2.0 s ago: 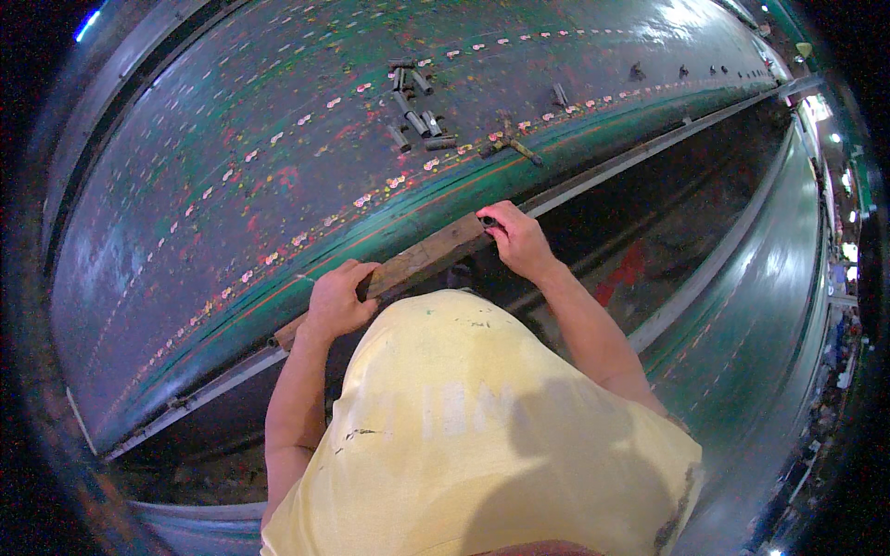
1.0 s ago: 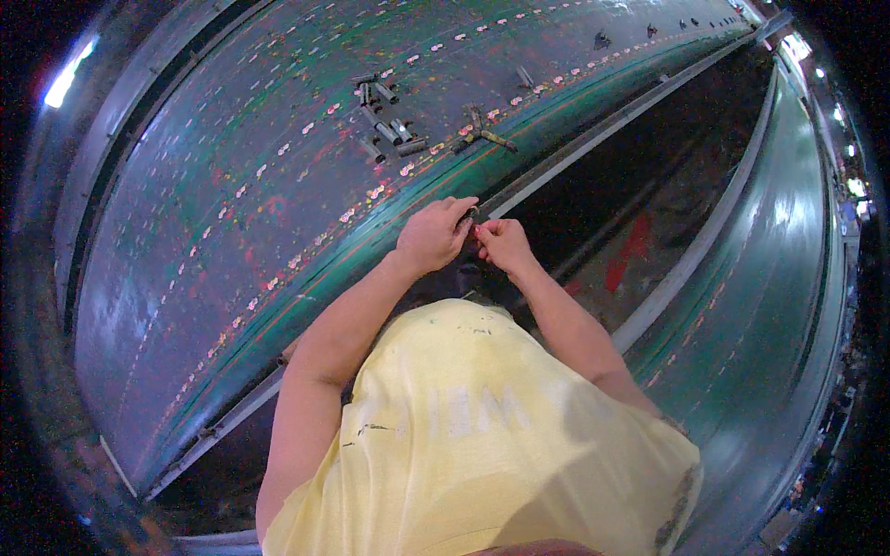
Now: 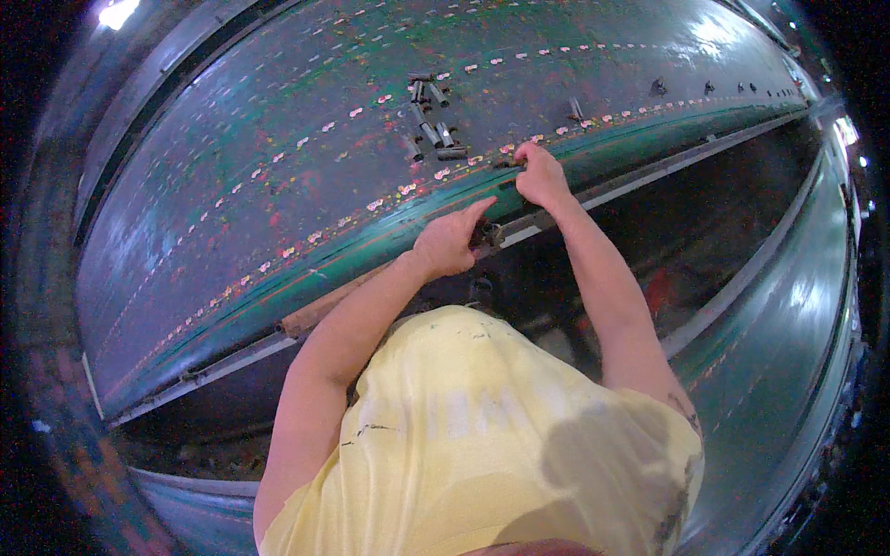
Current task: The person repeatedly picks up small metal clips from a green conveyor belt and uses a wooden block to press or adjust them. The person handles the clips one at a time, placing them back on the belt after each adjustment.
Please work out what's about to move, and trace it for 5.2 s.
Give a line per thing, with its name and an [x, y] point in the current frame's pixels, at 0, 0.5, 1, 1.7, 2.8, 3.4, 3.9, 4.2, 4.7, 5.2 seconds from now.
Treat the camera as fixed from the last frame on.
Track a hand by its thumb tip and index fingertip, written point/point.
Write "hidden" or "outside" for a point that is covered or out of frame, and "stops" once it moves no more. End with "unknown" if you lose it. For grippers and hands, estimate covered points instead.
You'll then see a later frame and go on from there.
T-shaped socket wrench: [520, 158] [562, 277] [570, 269] [556, 261] [504, 264] [511, 274] [527, 276] [521, 263] [544, 253] [510, 274]
left hand: [481, 249]/[493, 199] [476, 244]/[484, 187] [474, 244]/[483, 185] [474, 248]/[491, 191] [473, 244]/[491, 224] stops
right hand: [523, 173]/[520, 156] [526, 266]/[530, 262] [534, 259]/[537, 263] [534, 254]/[525, 259] [502, 272]/[506, 254] [500, 271]/[498, 267] [518, 271]/[513, 277] [504, 257]/[503, 263] [526, 248]/[524, 255] [498, 276]/[506, 257]

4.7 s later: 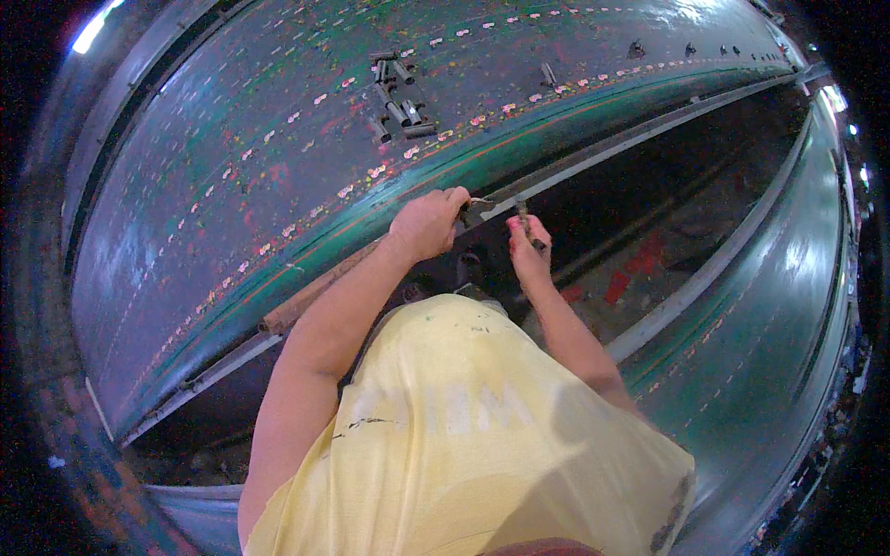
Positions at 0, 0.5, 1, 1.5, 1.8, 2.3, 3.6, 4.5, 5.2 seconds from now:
T-shaped socket wrench: [527, 227] [492, 250] [484, 250] [493, 254] [496, 254] [485, 246] [488, 259] [470, 262] [482, 256]
left hand: [460, 223]/[465, 202] [453, 222]/[469, 204] [455, 221]/[469, 202] [457, 225]/[469, 205] [456, 223]/[467, 205] [450, 213]/[469, 198] [457, 207]/[476, 196] [452, 206]/[474, 196] [457, 211]/[474, 196]
right hand: [508, 222]/[508, 229] [480, 253]/[488, 233] [481, 252]/[484, 233] [478, 249]/[481, 253] [484, 239]/[479, 256] [480, 242]/[473, 254] [468, 254]/[472, 259] [449, 253]/[451, 249] [473, 254]/[482, 249]

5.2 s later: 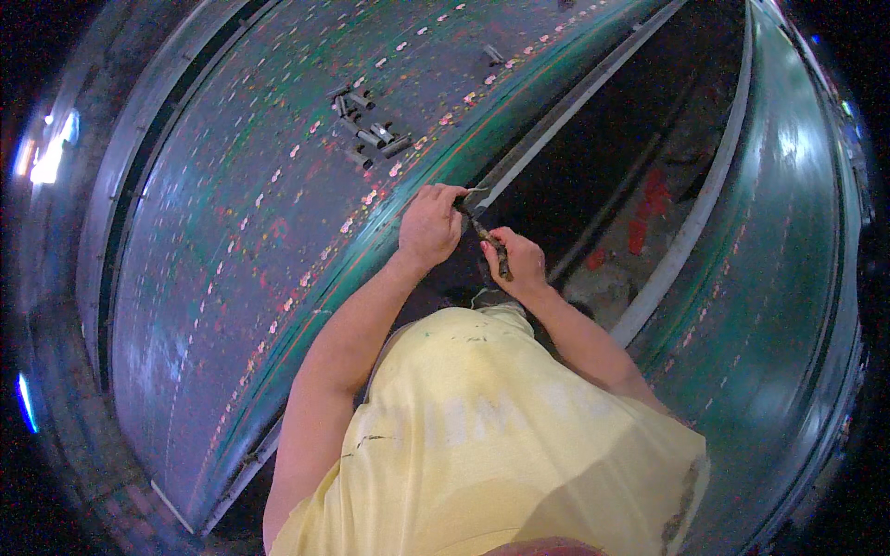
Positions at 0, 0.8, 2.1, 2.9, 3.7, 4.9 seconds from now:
long wooden block: [364, 292] hidden [368, 292] [374, 299] [276, 275] [482, 48]
T-shaped socket wrench: [492, 245] [499, 240] [533, 253] [495, 203] [530, 212] [577, 25]
pile of metal clips: [363, 124] [363, 124] [363, 124] [363, 124] [363, 124] [508, 11]
left hand: [453, 211]/[463, 191] [456, 218]/[463, 198] [453, 232]/[435, 216] [445, 247]/[426, 235] [289, 293]/[269, 288] [485, 43]/[466, 43]
right hand: [483, 246]/[490, 238] [486, 245]/[491, 241] [521, 251]/[522, 247] [481, 225]/[483, 227] [517, 215]/[517, 224] [567, 35]/[563, 28]

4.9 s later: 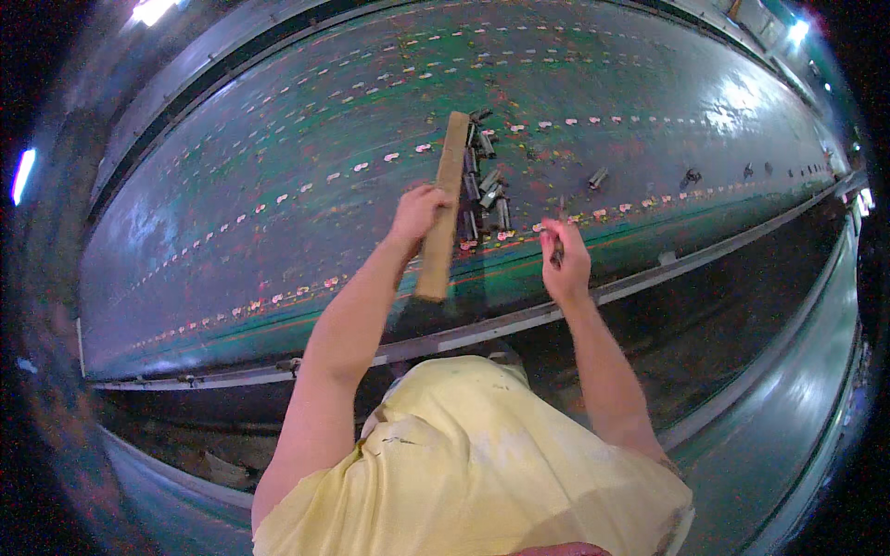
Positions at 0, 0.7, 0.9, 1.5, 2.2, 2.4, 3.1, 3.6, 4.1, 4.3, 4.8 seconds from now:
long wooden block: [444, 206] [415, 320] [433, 338] [402, 341] [400, 338] [398, 337] [394, 336] [394, 331] [389, 335] stops
T-shaped socket wrench: [559, 236] [559, 210] stops
small metal clip: hidden [497, 204] [520, 201] [564, 264] [522, 311] [517, 309] [505, 314] [512, 311] [503, 320] [500, 320] hidden
left hand: [443, 205]/[438, 188] [415, 340]/[414, 305] [437, 350]/[440, 324] [408, 354]/[411, 329] [395, 354]/[400, 323] [393, 354]/[398, 325] [421, 351]/[424, 315] [489, 320]/[510, 292] [490, 316]/[498, 306] [489, 314]/[496, 306] [490, 321]/[497, 304]
right hand: [545, 239]/[546, 227] [489, 214]/[501, 193] [515, 211]/[522, 189] [555, 271]/[557, 252] [526, 320]/[519, 303] [519, 318]/[513, 302] [509, 324]/[502, 299] [510, 327]/[521, 293] [503, 330]/[507, 319] [499, 325]/[500, 317] [554, 229]/[559, 209]

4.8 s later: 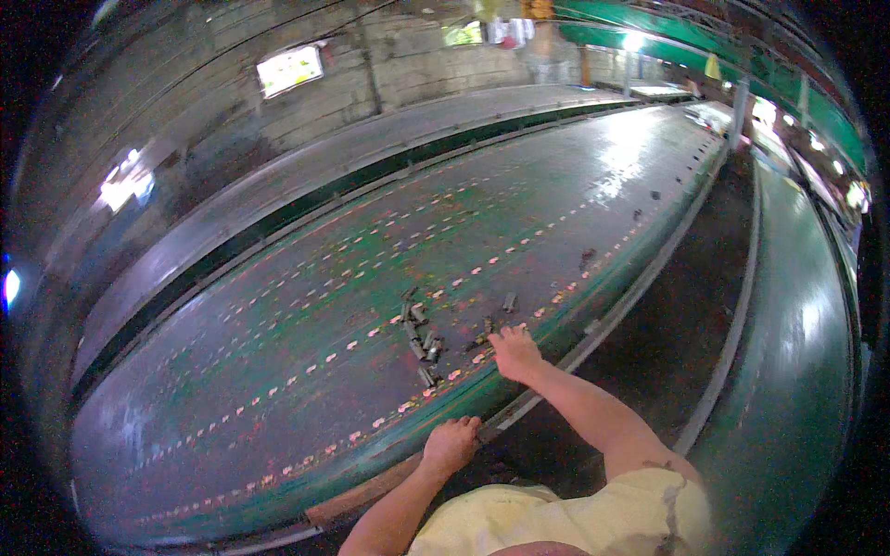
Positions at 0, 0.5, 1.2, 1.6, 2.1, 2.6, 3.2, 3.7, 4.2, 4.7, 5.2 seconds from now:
T-shaped socket wrench: [487, 334] [491, 350] [495, 451] [494, 448] [502, 454] [502, 457] [497, 453] [503, 458] [514, 467] [541, 424] [494, 439]
left hand: [472, 442]/[472, 427] [479, 434]/[480, 421] [470, 433]/[473, 425] [471, 436]/[475, 426] [471, 438]/[474, 428] [469, 441]/[478, 425] [465, 443]/[477, 427] [469, 441]/[476, 430] [469, 443]/[456, 429] [469, 449]/[448, 440] [463, 453]/[445, 443]
right hand: [495, 355]/[493, 339] [494, 353]/[490, 343] [503, 457]/[499, 445] [500, 456]/[498, 444] [499, 446]/[498, 459] [502, 453]/[495, 465] [491, 455]/[496, 448] [495, 453]/[498, 457] [503, 462]/[502, 471] [529, 423]/[537, 402] [490, 454]/[489, 454]

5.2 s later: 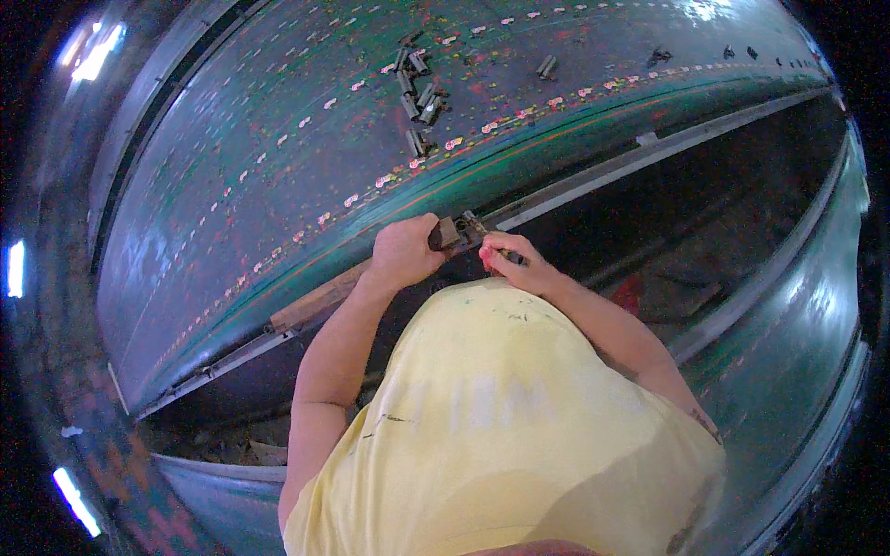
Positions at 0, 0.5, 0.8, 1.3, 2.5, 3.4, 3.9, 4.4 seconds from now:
long wooden block: [360, 278] [263, 211] [274, 220] [373, 157] [527, 23] [570, 178] stops
T-shaped socket wrench: [491, 242] [536, 209] [545, 216] [533, 212] [661, 68] stops
small metal clip: hidden hidden hidden hidden [617, 71] [684, 101] [672, 138] [661, 141]
left hand: [450, 252]/[431, 233] [276, 243]/[250, 225] [287, 247]/[268, 242] [400, 173]/[355, 153] [559, 70]/[531, 42] [592, 184]/[581, 158] [584, 190]/[575, 165] [576, 196]/[571, 168]
right hand: [482, 260]/[482, 259] [521, 221]/[521, 231] [528, 225]/[529, 230] [521, 226]/[522, 228] [640, 82]/[627, 63] [678, 98]/[680, 87] [676, 144]/[673, 124] [661, 149]/[659, 133]

